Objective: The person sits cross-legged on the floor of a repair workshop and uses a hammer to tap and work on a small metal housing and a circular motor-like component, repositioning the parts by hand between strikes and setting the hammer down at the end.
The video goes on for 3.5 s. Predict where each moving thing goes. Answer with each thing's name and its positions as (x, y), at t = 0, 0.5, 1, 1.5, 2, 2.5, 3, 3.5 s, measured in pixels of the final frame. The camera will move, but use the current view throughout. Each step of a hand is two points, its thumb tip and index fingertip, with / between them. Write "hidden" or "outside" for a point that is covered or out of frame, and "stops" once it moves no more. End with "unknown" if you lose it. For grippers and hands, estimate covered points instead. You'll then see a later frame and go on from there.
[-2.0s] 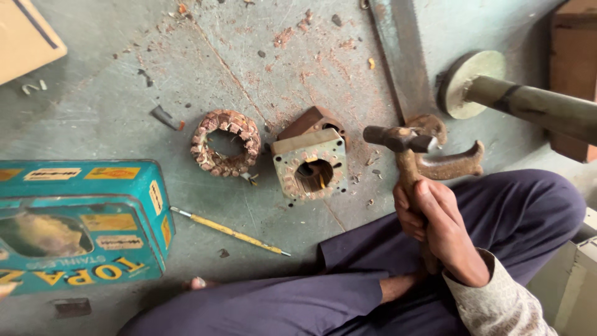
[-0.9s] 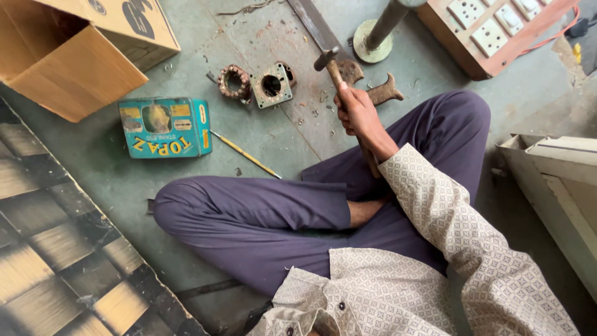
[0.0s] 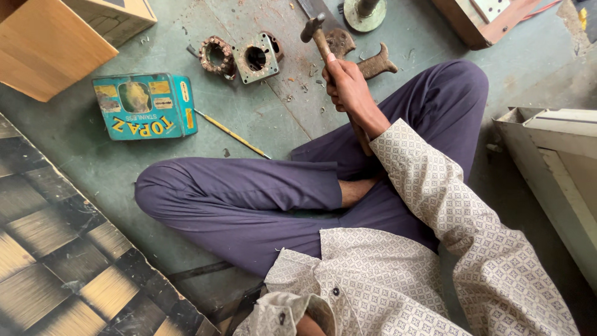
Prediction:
wooden-handled hammer: (333, 65) (336, 64) (330, 70) (331, 69) (331, 69) (331, 68) (328, 49) (300, 61)
small steel punch: hidden (231, 33) (232, 45) (247, 43) (254, 45) (255, 47) stops
left hand: (384, 173)/(387, 168) (237, 33)/(245, 45) (251, 40)/(240, 22) (264, 38)/(255, 36) (266, 40)/(257, 31) (262, 47)/(256, 24) (267, 47)/(258, 39) (271, 44)/(263, 36)
right hand: (331, 54)/(331, 80) (335, 54)/(335, 80) (328, 63)/(330, 88) (329, 62)/(330, 87) (330, 62)/(331, 86) (330, 61)/(332, 85) (333, 49)/(334, 77) (295, 62)/(314, 77)

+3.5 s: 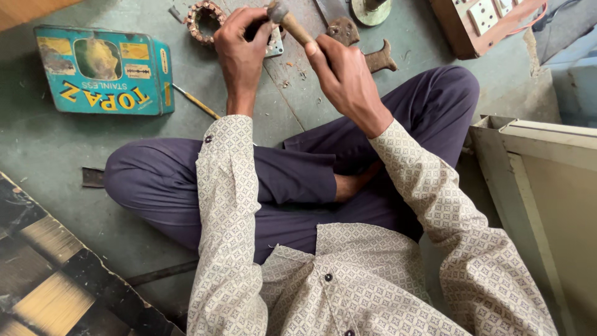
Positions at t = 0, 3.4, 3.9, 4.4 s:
right hand: (308, 45)/(321, 65) (306, 51)/(310, 50) (309, 56)/(310, 55) (304, 51)/(304, 47)

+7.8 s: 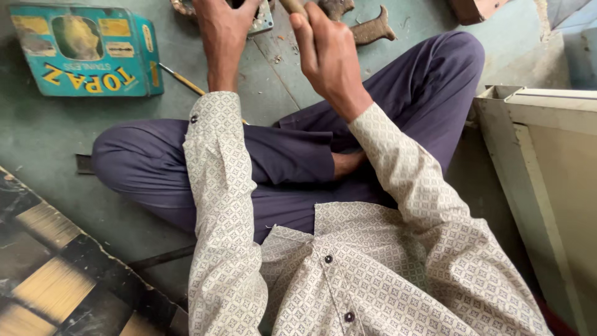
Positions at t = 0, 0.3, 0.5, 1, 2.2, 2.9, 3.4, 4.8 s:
wooden-handled hammer: (297, 11) (321, 6) (309, 11) (293, 2) outside outside outside (287, 4)
square metal motor housing: (260, 17) (260, 17) (260, 17) (260, 17) outside outside (252, 3) (260, 8)
right hand: (297, 14)/(305, 30) (323, 14)/(322, 19) (314, 18)/(322, 38) (301, 5)/(310, 16) (322, 2)/(323, 13) (285, 30)/outside (269, 38)/outside (258, 48)/outside

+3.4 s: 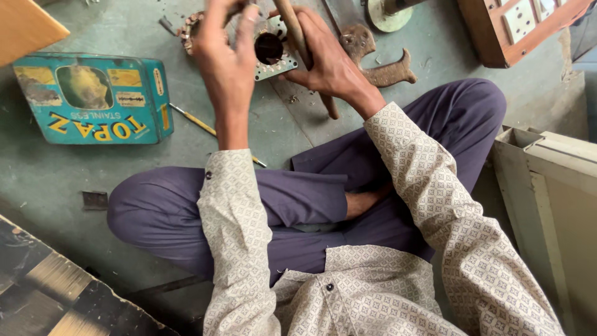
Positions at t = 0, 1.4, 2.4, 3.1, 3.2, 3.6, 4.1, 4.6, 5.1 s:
wooden-handled hammer: (298, 39) (306, 46) (355, 55) (334, 47) (323, 53) (308, 62) (338, 57) stops
small steel punch: (241, 7) (267, 26) (264, 25) hidden hidden hidden (258, 22) (264, 26) (267, 30)
left hand: (256, 10)/outside (279, 28)/(268, 16) (276, 26)/(268, 14) (273, 33)/(266, 19) (266, 37)/(266, 17) (262, 32)/(255, 12) (273, 28)/(263, 16) (278, 31)/(271, 16) (281, 32)/(269, 17)
right hand: (285, 77)/(281, 14) (273, 88)/(289, 22) (359, 62)/(356, 88) (338, 55)/(335, 81) (325, 62)/(321, 70) (316, 70)/(306, 76) (339, 62)/(341, 86) (342, 63)/(349, 91) (345, 60)/(347, 89)

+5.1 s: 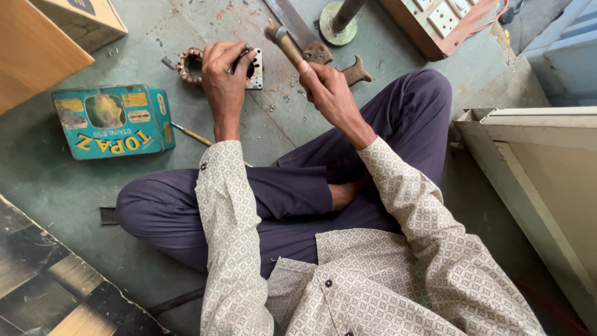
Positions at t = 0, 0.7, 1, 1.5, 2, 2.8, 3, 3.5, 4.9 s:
wooden-handled hammer: (300, 63) (284, 62) (288, 68) (287, 62) (294, 52) (305, 55) (305, 59) (292, 60) (301, 57)
small steel punch: (243, 54) (248, 56) (246, 58) (212, 53) (209, 50) hidden hidden hidden hidden
left hand: (253, 54)/(243, 44) (256, 54)/(247, 46) (255, 57)/(248, 49) (222, 55)/(218, 34) (219, 50)/(213, 36) (256, 55)/(250, 49) (252, 52)/(246, 44) (252, 48)/(245, 41) (247, 52)/(242, 46)
right hand: (303, 63)/(312, 90) (283, 64)/(298, 77) (286, 69)/(302, 82) (288, 67)/(303, 79) (294, 59)/(310, 73) (307, 58)/(317, 78) (305, 60)/(318, 81) (292, 59)/(305, 79) (297, 62)/(304, 73)

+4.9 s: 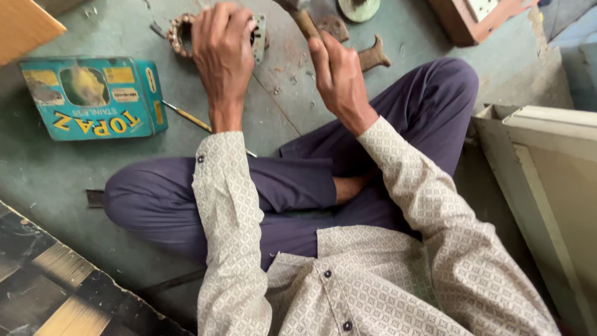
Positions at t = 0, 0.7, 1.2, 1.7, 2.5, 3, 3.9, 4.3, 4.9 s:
wooden-handled hammer: (312, 35) (298, 45) (307, 36) (313, 32) (295, 32) (292, 33) (274, 31) (319, 33) (323, 42)
square metal motor housing: (255, 37) (254, 38) (251, 37) (240, 33) (239, 36) (239, 43) (239, 45) (244, 44) (244, 44)
small steel punch: hidden hidden hidden (199, 16) hidden hidden hidden (207, 25) (234, 30)
left hand: (250, 24)/(245, 17) (248, 23)/(246, 16) (249, 19)/(243, 11) outside (261, 61)/(216, 19) (249, 67)/(218, 18) (256, 70)/(215, 8) (215, 34)/outside (244, 28)/(233, 19)
right hand: (308, 41)/(314, 54) (298, 47)/(312, 65) (303, 42)/(314, 61) (315, 32)/(327, 59) (278, 50)/(271, 31) (272, 62)/(273, 28) (268, 56)/(262, 27) (291, 42)/(297, 26) (299, 59)/(310, 56)

